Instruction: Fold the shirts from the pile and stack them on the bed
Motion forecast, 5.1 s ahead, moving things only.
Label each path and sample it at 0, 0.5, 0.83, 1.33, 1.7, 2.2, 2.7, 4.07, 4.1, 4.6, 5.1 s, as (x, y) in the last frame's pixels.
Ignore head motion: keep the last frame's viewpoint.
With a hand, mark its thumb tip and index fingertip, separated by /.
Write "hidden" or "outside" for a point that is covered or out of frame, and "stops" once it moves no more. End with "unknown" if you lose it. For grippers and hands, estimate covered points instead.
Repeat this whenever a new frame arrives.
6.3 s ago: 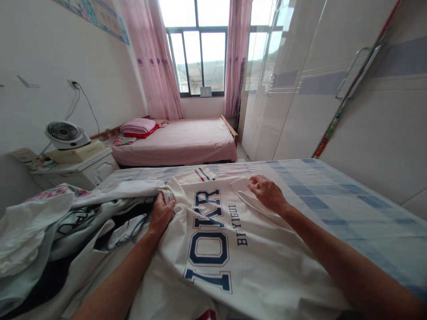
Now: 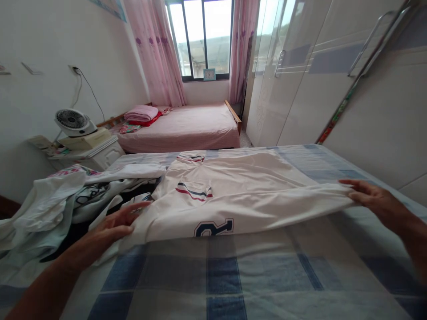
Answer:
white T-shirt with navy lettering and striped cuffs: (237, 196) (234, 200) (235, 201) (240, 211) (240, 217) (234, 202) (235, 199) (235, 198) (235, 198) (238, 200) (236, 193)
left hand: (138, 221)/(148, 199) (169, 215)/(169, 210) (162, 212)/(165, 206) (158, 248)/(166, 242) (143, 281)/(150, 275) (157, 224)/(153, 206) unknown
right hand: (342, 190)/(335, 180) (318, 197)/(310, 193) (326, 192)/(322, 191) (358, 211)/(350, 211) (374, 223)/(370, 224) (328, 197)/(327, 192) (325, 184)/(324, 178) (278, 203)/(272, 201) (280, 199)/(275, 197) (286, 156)/(283, 154) (278, 145)/(279, 148)

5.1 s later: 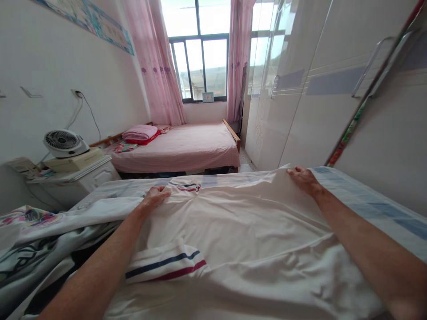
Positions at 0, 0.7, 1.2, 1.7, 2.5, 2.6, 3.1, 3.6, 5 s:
white T-shirt with navy lettering and striped cuffs: (240, 238) (241, 231) (246, 236) (247, 234) (240, 227) (238, 226) (237, 228) (238, 230) (241, 233)
left hand: (174, 191)/(171, 194) (171, 180)/(171, 177) (186, 217)/(188, 206) (153, 278)/(168, 256) (171, 283)/(185, 267) (189, 265)/(200, 254) (195, 246)/(201, 234) (202, 253)/(206, 243) (213, 273)/(220, 244)
right hand: (288, 172)/(289, 174) (293, 165)/(297, 163) (293, 198)/(291, 189) (297, 227)/(285, 206) (382, 255)/(377, 252) (381, 257)/(379, 255) (381, 245)/(372, 235) (338, 227)/(333, 227) (315, 236)/(309, 217)

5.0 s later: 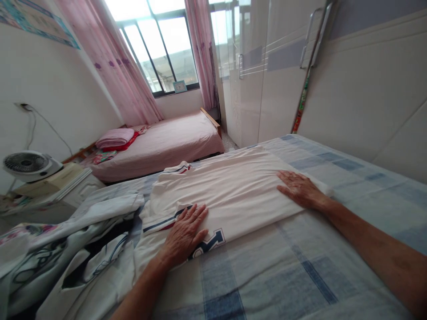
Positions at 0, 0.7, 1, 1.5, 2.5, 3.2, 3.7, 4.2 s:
white T-shirt with navy lettering and striped cuffs: (223, 197) (226, 200) (219, 195) (207, 196) (218, 194) (223, 205) (231, 192) (229, 191)
left hand: (206, 229)/(209, 209) (146, 216)/(147, 223) (149, 222)/(148, 223) (136, 209)/(136, 210) (140, 209)/(146, 201) (144, 248)/(155, 241) (158, 219)/(161, 220) (150, 218)/(152, 220)
right hand: (279, 186)/(276, 174) (215, 189)/(215, 185) (179, 206)/(188, 208) (171, 213)/(169, 205) (180, 201)/(183, 196) (193, 235)/(197, 237) (199, 210)/(200, 207) (202, 209)/(202, 208)

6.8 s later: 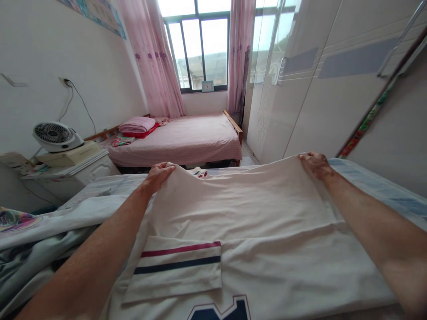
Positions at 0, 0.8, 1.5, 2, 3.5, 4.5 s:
white T-shirt with navy lettering and striped cuffs: (247, 236) (269, 272) (256, 276) (254, 261) (264, 257) (252, 240)
left hand: (178, 169)/(176, 170) (143, 263)/(156, 257) (143, 253)/(157, 247) (144, 209)/(149, 210) (151, 242)/(160, 220) (164, 258)/(168, 232)

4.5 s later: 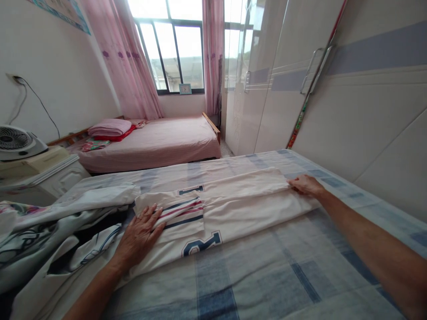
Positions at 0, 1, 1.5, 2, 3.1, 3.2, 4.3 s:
white T-shirt with navy lettering and striped cuffs: (227, 209) (220, 213) (224, 210) (227, 208) (272, 197) stops
left hand: (162, 224)/(163, 210) (138, 226)/(135, 237) unknown
right hand: (288, 181)/(293, 185) (258, 198)/(254, 191) (260, 200)/(255, 196) (261, 200)/(255, 196) (300, 179)/(303, 178) (296, 181)/(302, 177) (307, 214)/(301, 212)

